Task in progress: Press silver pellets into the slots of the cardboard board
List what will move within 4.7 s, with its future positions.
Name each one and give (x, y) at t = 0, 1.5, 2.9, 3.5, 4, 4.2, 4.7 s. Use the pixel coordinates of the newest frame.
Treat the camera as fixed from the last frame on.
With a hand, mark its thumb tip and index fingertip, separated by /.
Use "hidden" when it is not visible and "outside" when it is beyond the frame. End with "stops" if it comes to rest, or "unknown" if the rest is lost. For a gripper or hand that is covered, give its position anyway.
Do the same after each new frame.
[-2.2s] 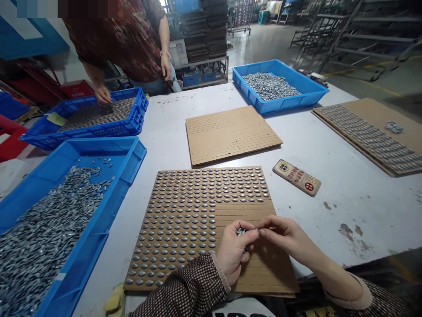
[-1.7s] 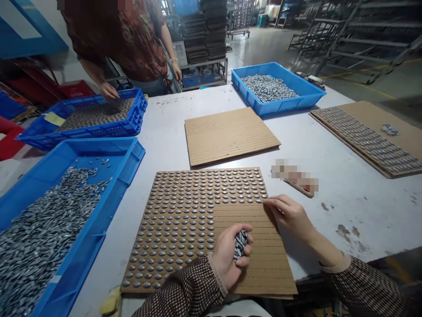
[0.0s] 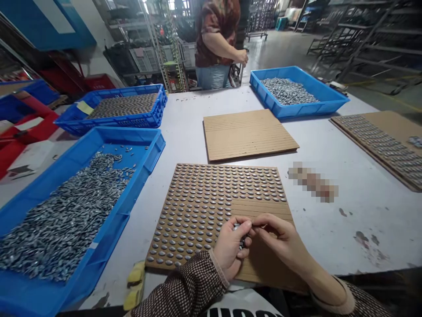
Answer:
handful of silver pellets: (240, 236) (221, 232) (227, 241) (226, 239) (227, 240) (228, 243) (215, 239)
left hand: (252, 221)/(249, 224) (232, 221)/(229, 221) (233, 226)/(234, 226) (234, 222)/(233, 229) (238, 227)/(236, 228) (233, 226)/(235, 226) (217, 221)/(223, 223)
right hand: (258, 229)/(252, 228) (243, 214)/(237, 212) (243, 209)/(238, 211) (243, 230)/(238, 231) (245, 233)/(232, 225) (247, 230)/(241, 230) (242, 215)/(241, 215)

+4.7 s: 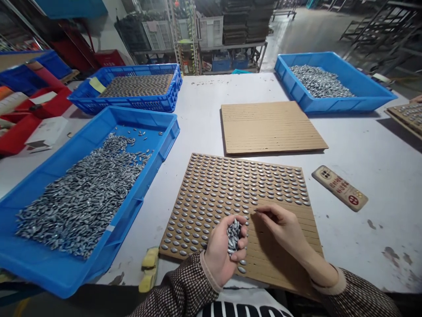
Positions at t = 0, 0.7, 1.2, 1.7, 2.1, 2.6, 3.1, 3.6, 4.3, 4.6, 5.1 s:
handful of silver pellets: (233, 236) (236, 238) (239, 237) (239, 233) (241, 243) (240, 244) (242, 243) (242, 241) (238, 247) (239, 248) (244, 247)
left hand: (237, 218)/(242, 221) (248, 225)/(244, 227) (253, 223)/(248, 229) (259, 234)/(250, 232) (246, 227)/(247, 225) (243, 229)/(246, 227) (252, 231)/(249, 230) (255, 229)/(251, 234) (246, 230)/(244, 232) (245, 230)/(242, 234) (254, 233)/(251, 244)
right hand: (262, 215)/(259, 214) (258, 212)/(254, 213) (260, 235)/(253, 232) (263, 238)/(259, 240) (263, 221)/(256, 219) (262, 219)/(254, 219) (257, 237)/(252, 237) (265, 240)/(257, 238) (262, 224)/(254, 224) (260, 225)/(254, 224) (261, 247)/(256, 241)

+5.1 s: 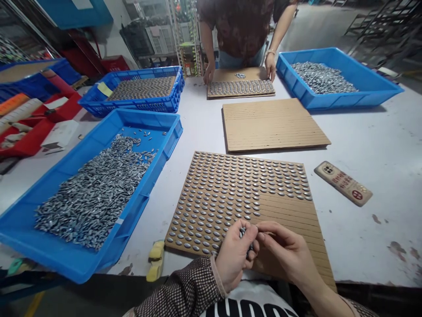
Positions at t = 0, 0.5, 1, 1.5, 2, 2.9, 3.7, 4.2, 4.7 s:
handful of silver pellets: (245, 238) (246, 252) (227, 249) (235, 255) (237, 253) (229, 264) (233, 272) (238, 263) (232, 273)
left hand: (255, 224)/(252, 235) (250, 229)/(253, 238) (231, 227)/(236, 235) (245, 238)/(245, 238) (252, 242)/(246, 242) (237, 242)/(241, 240) (254, 260)/(249, 262) (252, 252)/(250, 259) (239, 252)/(240, 251)
right hand: (262, 237)/(256, 232) (266, 243)/(256, 234) (263, 223)/(255, 222) (263, 222)/(256, 224) (261, 250)/(255, 244) (263, 231)/(254, 228) (257, 263)/(246, 259) (267, 268)/(260, 268) (262, 236)/(254, 232)

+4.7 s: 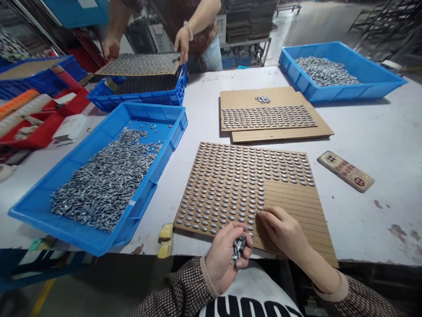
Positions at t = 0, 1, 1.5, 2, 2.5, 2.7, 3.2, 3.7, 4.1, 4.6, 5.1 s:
handful of silver pellets: (238, 248) (247, 255) (251, 256) (247, 256) (248, 257) (248, 253) (250, 251) (248, 252) (248, 257) (249, 262) (250, 263)
left hand: (244, 230)/(246, 229) (252, 233)/(259, 232) (259, 233)/(261, 242) (252, 239)/(253, 237) (253, 230)/(254, 239) (250, 228)/(256, 233) (250, 228)/(260, 230) (263, 242)/(257, 246) (254, 239)/(259, 241) (254, 247)/(255, 243) (254, 246)/(258, 240)
right hand: (266, 218)/(258, 215) (259, 240)/(250, 239) (270, 242)/(259, 235) (270, 226)/(260, 223) (269, 222)/(260, 222) (269, 225)/(260, 221) (261, 240)/(256, 245) (271, 245)/(263, 243) (273, 245)/(264, 238) (268, 230)/(259, 228) (270, 231)/(259, 228)

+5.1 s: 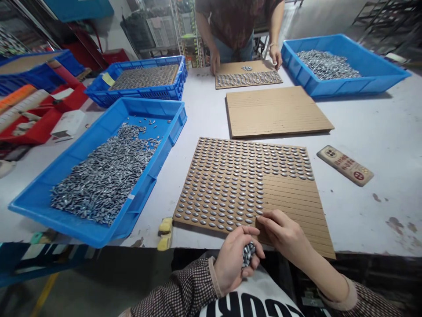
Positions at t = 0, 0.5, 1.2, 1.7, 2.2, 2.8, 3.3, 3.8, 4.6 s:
handful of silver pellets: (248, 254) (249, 253) (226, 238) (238, 260) (239, 262) (242, 280) (238, 270) stops
left hand: (252, 238)/(256, 233) (244, 221)/(261, 229) (232, 219)/(238, 226) (244, 240)/(249, 240) (243, 242)/(252, 240) (250, 262)/(257, 253) (253, 261)/(254, 259) (251, 256)/(260, 252) (243, 253)/(251, 247)
right hand: (268, 224)/(257, 221) (258, 241)/(246, 235) (272, 231)/(266, 229) (266, 231)/(255, 226) (266, 240)/(257, 229) (257, 265)/(252, 266) (261, 269)/(251, 261) (271, 258)/(258, 245) (267, 237)/(257, 233)

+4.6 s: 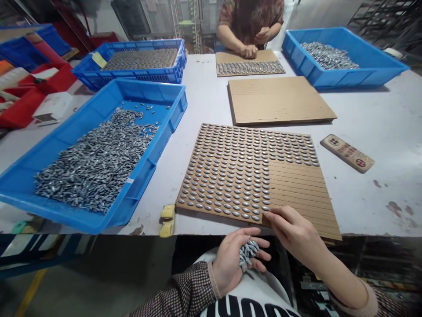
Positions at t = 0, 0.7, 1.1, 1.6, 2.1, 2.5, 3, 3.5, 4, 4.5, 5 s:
handful of silver pellets: (248, 254) (252, 255) (249, 249) (251, 262) (252, 259) (251, 246) (258, 208) (253, 194) (258, 191) (261, 190) (265, 183)
silver oval pellet: hidden hidden (265, 237) (266, 220) (265, 218) (266, 217) hidden hidden hidden hidden hidden
silver oval pellet: hidden hidden hidden hidden (264, 246) (269, 237) (280, 210) (270, 163) hidden hidden hidden
left hand: (249, 237)/(257, 232) (256, 235)/(263, 236) (261, 236)/(257, 241) (257, 243)/(260, 242) (268, 248)/(269, 243) (269, 239)/(263, 234) (284, 209)/(273, 207) (256, 180)/(260, 179) (263, 176)/(264, 178) (273, 173)/(266, 180) (275, 164)/(269, 173)
right hand: (274, 221)/(263, 217) (267, 243)/(258, 242) (276, 244)/(268, 242) (277, 228)/(263, 223) (278, 225)/(263, 222) (278, 225)/(266, 222) (284, 210)/(279, 214) (280, 165)/(272, 166) (277, 164)/(269, 167) stops

